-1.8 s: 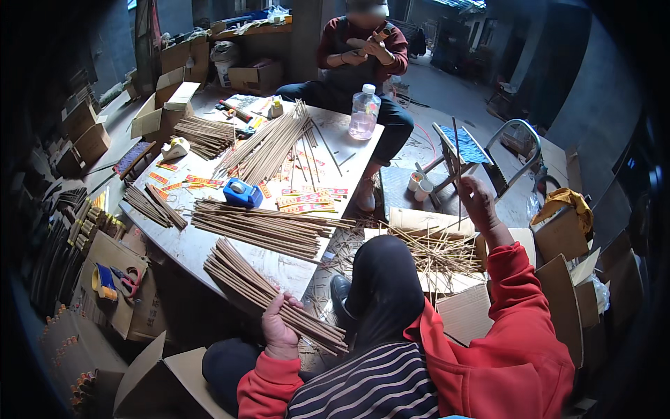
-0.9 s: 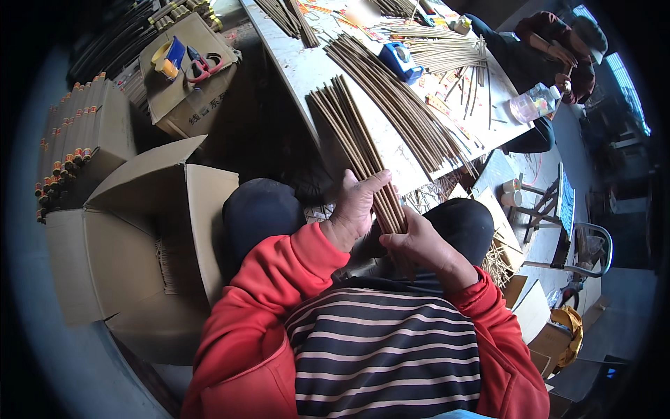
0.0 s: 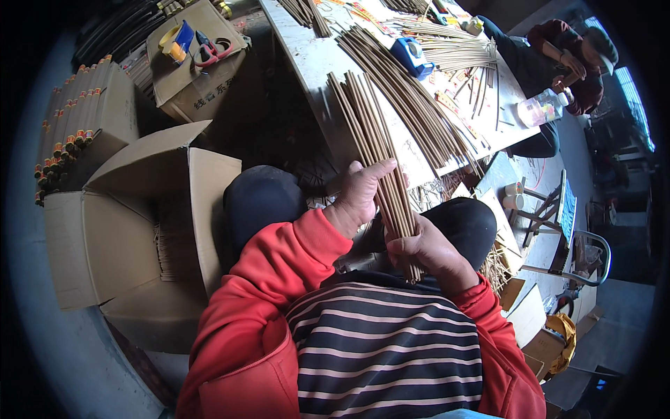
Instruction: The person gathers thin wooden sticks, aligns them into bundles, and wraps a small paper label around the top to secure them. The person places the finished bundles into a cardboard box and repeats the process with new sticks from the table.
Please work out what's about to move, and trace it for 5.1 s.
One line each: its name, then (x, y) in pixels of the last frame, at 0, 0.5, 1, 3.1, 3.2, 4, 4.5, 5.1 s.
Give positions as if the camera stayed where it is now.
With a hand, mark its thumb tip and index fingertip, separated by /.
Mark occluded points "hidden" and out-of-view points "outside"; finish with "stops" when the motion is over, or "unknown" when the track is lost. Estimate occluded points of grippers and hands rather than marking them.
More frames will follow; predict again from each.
left hand: (390, 161)/(399, 163) (377, 148)/(389, 142) (370, 136)/(374, 125) (381, 145)/(379, 138) (381, 145)/(379, 138) (368, 153)/(389, 143) (374, 158)/(389, 148) (372, 156)/(389, 151)
right hand: (390, 249)/(388, 225) (398, 260)/(379, 230) (393, 266)/(379, 236) (547, 203)/(552, 195) (541, 206)/(546, 196) (402, 210)/(380, 204) (390, 222)/(381, 208) (412, 206)/(387, 207)

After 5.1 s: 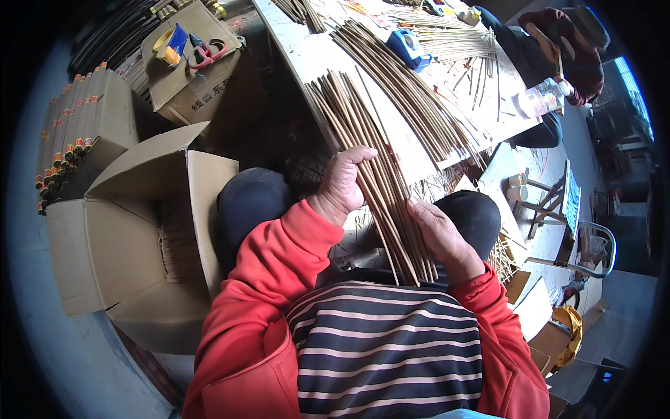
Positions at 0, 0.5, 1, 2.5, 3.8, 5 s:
bundle of thin wooden sticks: (378, 176) (378, 174) (383, 173) (377, 168) (370, 166) (371, 163)
single thin wooden stick: (399, 168) (527, 164) hidden hidden hidden hidden
left hand: (371, 152)/(388, 146) (370, 152)/(388, 143) (373, 149)/(397, 136) (370, 149)/(390, 140) (367, 165)/(388, 133) (368, 167)/(392, 146)
right hand: (413, 201)/(388, 203) (526, 210)/(524, 196) (463, 196)/(436, 191) (401, 197)/(374, 197) (389, 186)/(377, 186) (370, 123)/(373, 117)

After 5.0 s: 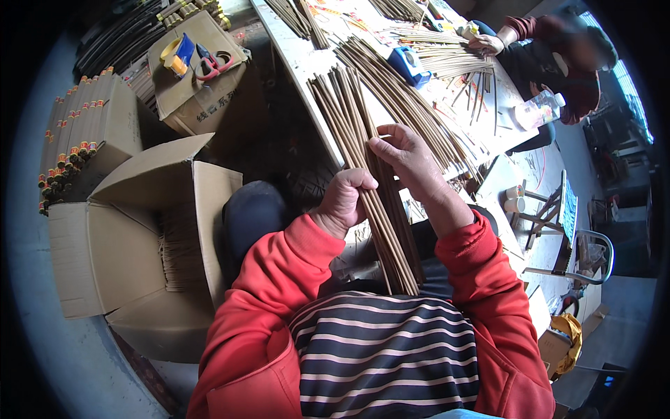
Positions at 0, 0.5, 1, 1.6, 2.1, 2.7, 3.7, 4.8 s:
bundle of thin wooden sticks: (373, 178) (369, 172) (372, 175) (365, 176) (364, 178) (359, 174) (421, 54) (419, 156)
left hand: (370, 182)/(393, 162) (368, 161)/(382, 153) (368, 147)/(372, 131) (351, 158)/(376, 128) (342, 127)/(379, 130) (358, 136)/(360, 124) (488, 62)/(488, 44) (403, 11)/(410, 11)
right hand: (372, 139)/(375, 133) (384, 159)/(375, 159) (388, 249)/(370, 222) (385, 228)/(365, 224) (392, 218)/(360, 219) (367, 246)/(360, 218) (379, 116)/(379, 98) (414, 239)/(401, 220)

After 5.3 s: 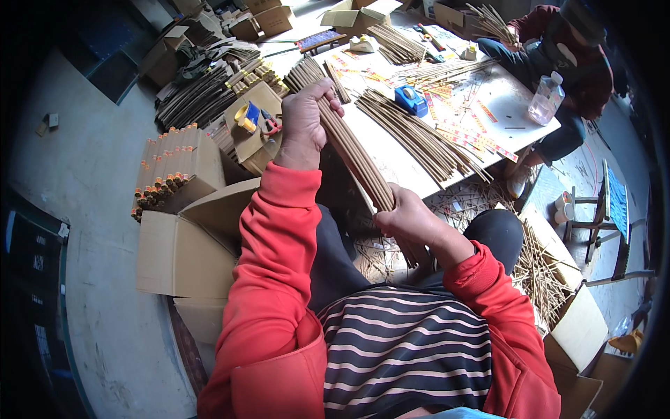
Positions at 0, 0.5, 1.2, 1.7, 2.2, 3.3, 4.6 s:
bundle of thin wooden sticks: (359, 162) (359, 151) (354, 154) (359, 172) (360, 162) (367, 233) (362, 233)
left hand: (325, 80)/(324, 86) (343, 90)/(341, 99) (348, 108)/(347, 116) (331, 104)/(340, 112) (377, 160)/(375, 147) (375, 241)/(375, 247) (368, 247)/(374, 248)
right hand: (374, 215)/(378, 208) (380, 217)/(385, 206) (380, 219)/(384, 206) (384, 243)/(384, 233) (380, 235)/(386, 217) (392, 193)/(391, 190) (395, 195)/(389, 197)

